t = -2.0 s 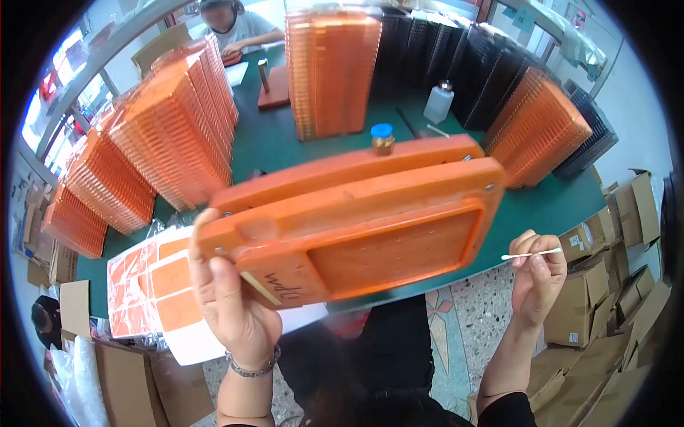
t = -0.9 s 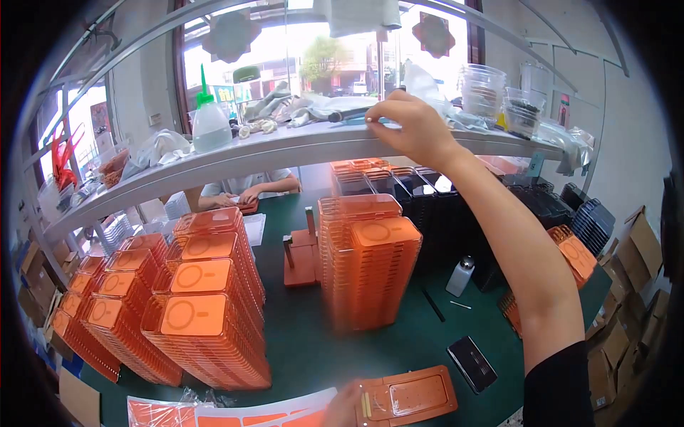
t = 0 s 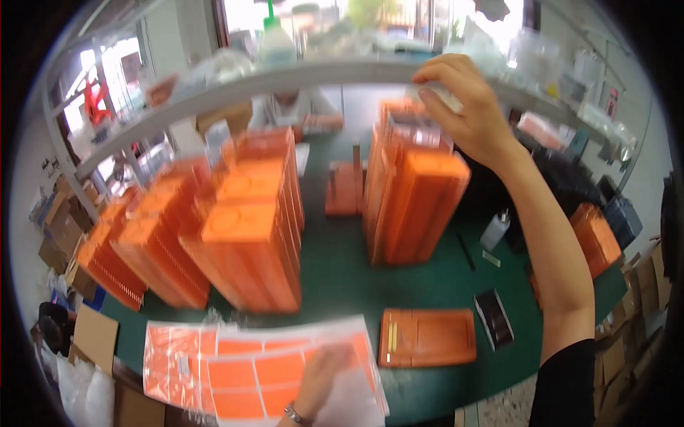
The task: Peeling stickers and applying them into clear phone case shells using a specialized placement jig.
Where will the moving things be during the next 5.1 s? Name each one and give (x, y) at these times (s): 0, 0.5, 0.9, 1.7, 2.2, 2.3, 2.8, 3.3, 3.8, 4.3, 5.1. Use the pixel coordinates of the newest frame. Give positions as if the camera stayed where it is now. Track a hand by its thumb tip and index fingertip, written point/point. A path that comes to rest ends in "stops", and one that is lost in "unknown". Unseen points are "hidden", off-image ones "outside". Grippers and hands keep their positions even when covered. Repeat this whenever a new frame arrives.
white sticker backing sheet: (294, 390) (294, 394) (289, 407) (282, 394) (290, 395) (289, 394) (299, 391) (298, 389) (297, 392) (310, 395) (353, 384)
orange sticker: (283, 401) (283, 401) (283, 401) (283, 401) (283, 401) (283, 401) (283, 401) (296, 393) (292, 394) (326, 350) (443, 329)
left hand: (338, 354)/(343, 345) outside/(325, 420) outside/(343, 420) (307, 423)/(280, 380) outside/(283, 381) outside/(282, 381) (308, 426)/(257, 382) (312, 423)/(267, 377) (312, 425)/(266, 378) (306, 421)/(242, 379) (383, 374)/(389, 302)
right hand: (431, 94)/(427, 81) outside outside (336, 409)/(326, 398) (340, 406)/(331, 397) (338, 408)/(330, 400) (300, 378)/(294, 370) (337, 402)/(333, 398) (325, 404)/(322, 398) (342, 319)/(344, 322) (467, 317)/(469, 323)

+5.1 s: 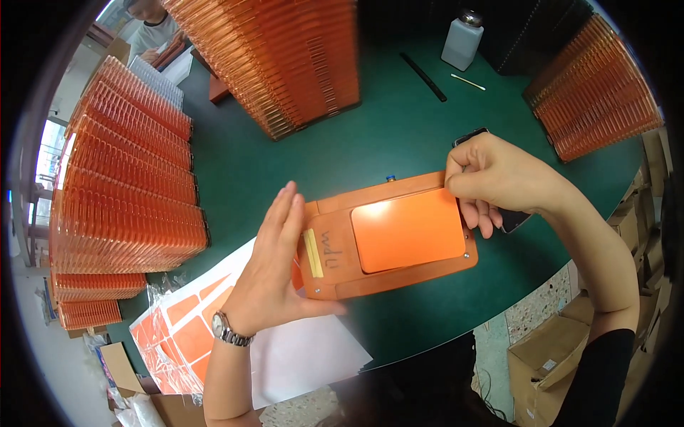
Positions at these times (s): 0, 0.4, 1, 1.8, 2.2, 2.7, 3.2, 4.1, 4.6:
orange sticker: (408, 230) (407, 230) (408, 228) (433, 238) (433, 238) (402, 233) stops
clear orange phone case: hidden hidden hidden outside (328, 210) (251, 216) (365, 226) (382, 234) (384, 239)
left hand: (339, 307)/(299, 193) (351, 307)/(315, 199) (293, 233)/(197, 124) (173, 0)/outside (278, 285)/(271, 289) (230, 290)/(235, 296) (326, 290)/(319, 285) (324, 287)/(285, 232) (337, 300)/(299, 230)
right hand: (458, 188)/(464, 199) (451, 189)/(457, 199) (438, 180)/(442, 179) (479, 178)/(468, 172) (471, 192)/(459, 187) (452, 217)/(453, 213) (463, 162)/(450, 159) (433, 182)/(435, 174) (452, 252)/(433, 172)

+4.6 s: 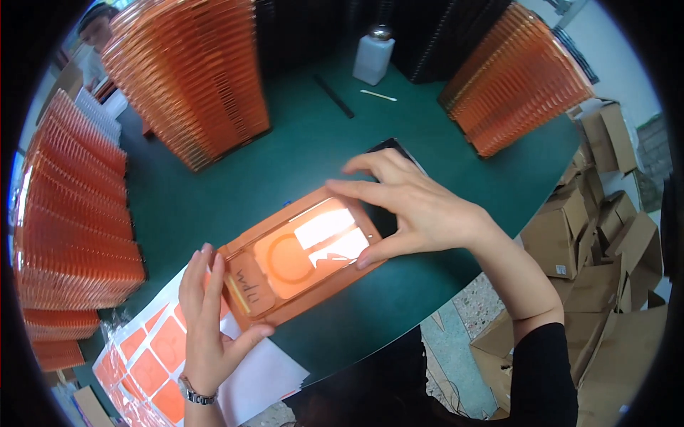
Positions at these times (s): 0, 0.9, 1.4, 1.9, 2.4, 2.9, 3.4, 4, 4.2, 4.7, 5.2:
white sticker backing sheet: (224, 374) (224, 374) (224, 374) (212, 360) (217, 364) (234, 355) (217, 366) (220, 368) (219, 366) (229, 365) (229, 365)
orange sticker: (312, 249) (451, 233) (464, 238) (447, 153) stops
orange sticker: (171, 401) (171, 401) (171, 401) (171, 401) (171, 401) (171, 401) (183, 417) (184, 418) (171, 422) (280, 301) (304, 248)
clear orange phone case: (299, 256) (451, 207) (465, 211) (441, 146) stops
right hand: (365, 261)/(336, 187) (525, 249)/(410, 215) (541, 253)/(429, 210) (446, 169)/(477, 140) (259, 379)/(247, 376) (201, 388)/(193, 384) (202, 396)/(193, 388) (193, 399)/(188, 393) (193, 416)/(190, 415) (363, 292)/(340, 291) (367, 270)/(350, 268)

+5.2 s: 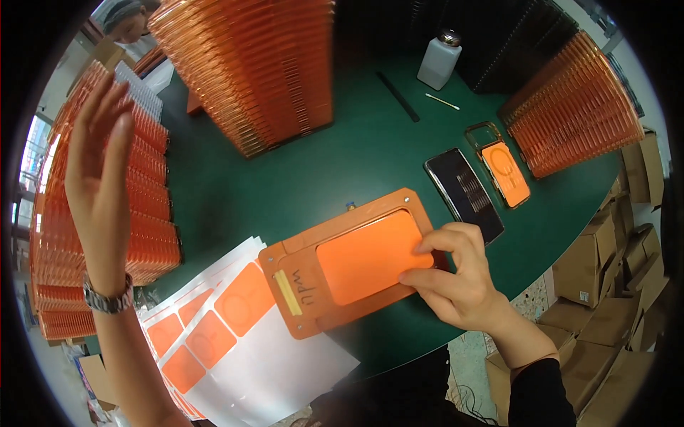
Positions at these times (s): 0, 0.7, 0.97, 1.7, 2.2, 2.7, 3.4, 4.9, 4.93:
orange sticker: (374, 256) (370, 260) (366, 257) (394, 257) (369, 261) (359, 260) (376, 250) (518, 202) (522, 209)
clear orange phone case: hidden outside outside (274, 208) (253, 217) (250, 218) (359, 255) (516, 175) (521, 182)
left hand: (125, 126)/(118, 84) (181, 30)/(172, 18) (160, 24)/(168, 17) (221, 295)/(219, 290) (197, 305)/(200, 303) (206, 309)/(206, 302) (309, 317)/(290, 277) (302, 367)/(182, 271) (285, 366)/(183, 281)
right hand: (423, 281)/(410, 277) (383, 280)/(400, 276) (381, 278)/(398, 276) (439, 258)/(432, 254) (389, 281)/(395, 271) (373, 283)/(377, 272) (420, 194)/(416, 201) (537, 252)/(463, 175) (573, 234)/(472, 177)

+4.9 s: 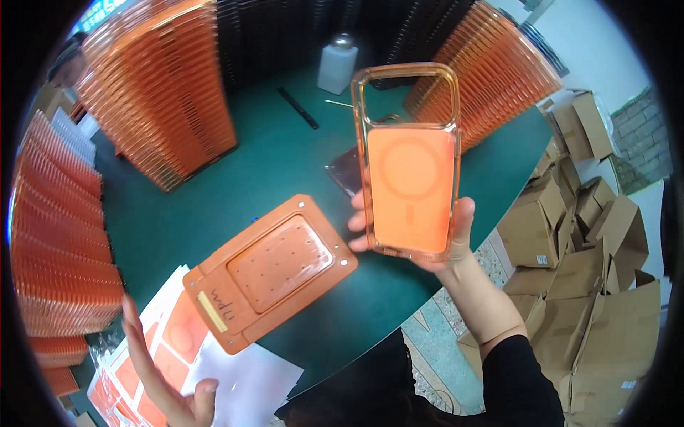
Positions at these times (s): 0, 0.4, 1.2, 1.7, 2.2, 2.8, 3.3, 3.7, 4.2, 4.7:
white sticker backing sheet: (212, 379) (221, 373) (218, 375) (215, 385) (220, 410) (214, 405) (212, 403) (212, 404) (210, 406) (206, 405)
orange sticker: (411, 190) (431, 221) (419, 144) (421, 161) stops
orange sticker: (186, 327) (186, 327) (186, 327) (186, 327) (186, 327) (186, 327) (186, 327) (186, 327) (231, 382) (223, 378)
clear orange phone case: (408, 163) (430, 196) (412, 137) (414, 156) stops
left hand: (222, 381)/(123, 313) (271, 396)/(225, 363) (273, 396)/(228, 363) (285, 405)/(244, 371) outside/(280, 410) (297, 417)/(278, 399) (294, 414)/(277, 397) (291, 414)/(277, 398) (280, 408)/(270, 397) (265, 386)/(255, 378)
right hand: (475, 201)/(361, 171) (510, 223)/(390, 201) (409, 159)/(437, 135) (424, 169)/(438, 139) (281, 379)/(260, 362) (287, 372)/(270, 359) (292, 374)/(278, 363) (291, 373)/(274, 359) (294, 374)/(282, 363) (286, 373)/(273, 366)

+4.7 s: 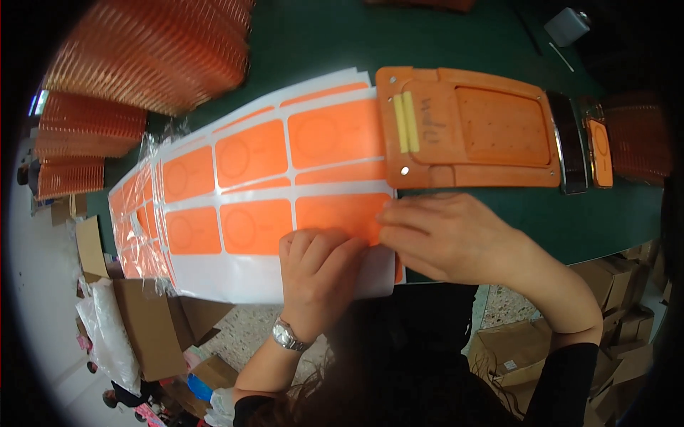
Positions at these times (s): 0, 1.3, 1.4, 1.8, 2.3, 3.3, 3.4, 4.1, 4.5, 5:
white sticker backing sheet: (278, 246) (298, 244) (298, 244) (298, 244) (298, 244) (298, 244) (298, 244) (298, 244) (298, 244) (299, 251)
orange sticker: (342, 217) (500, 129) (499, 130) (498, 135) (490, 133) (484, 130) (484, 131) (489, 132) (490, 133) (600, 141)
clear orange phone case: hidden hidden hidden hidden hidden (463, 130) (462, 131) (471, 131) (470, 128) (596, 131)
left hand: (356, 257)/(360, 240) (283, 92)/(279, 30) outside unknown
right hand: (408, 252)/(401, 235) (546, 105)/(537, 103) (545, 107)/(537, 106) (543, 113)/(535, 114) (538, 118)/(534, 107) (531, 99)/(521, 108) (530, 100)/(521, 110) (531, 176)/(537, 91) (510, 182)/(514, 86) (590, 146)/(612, 145)

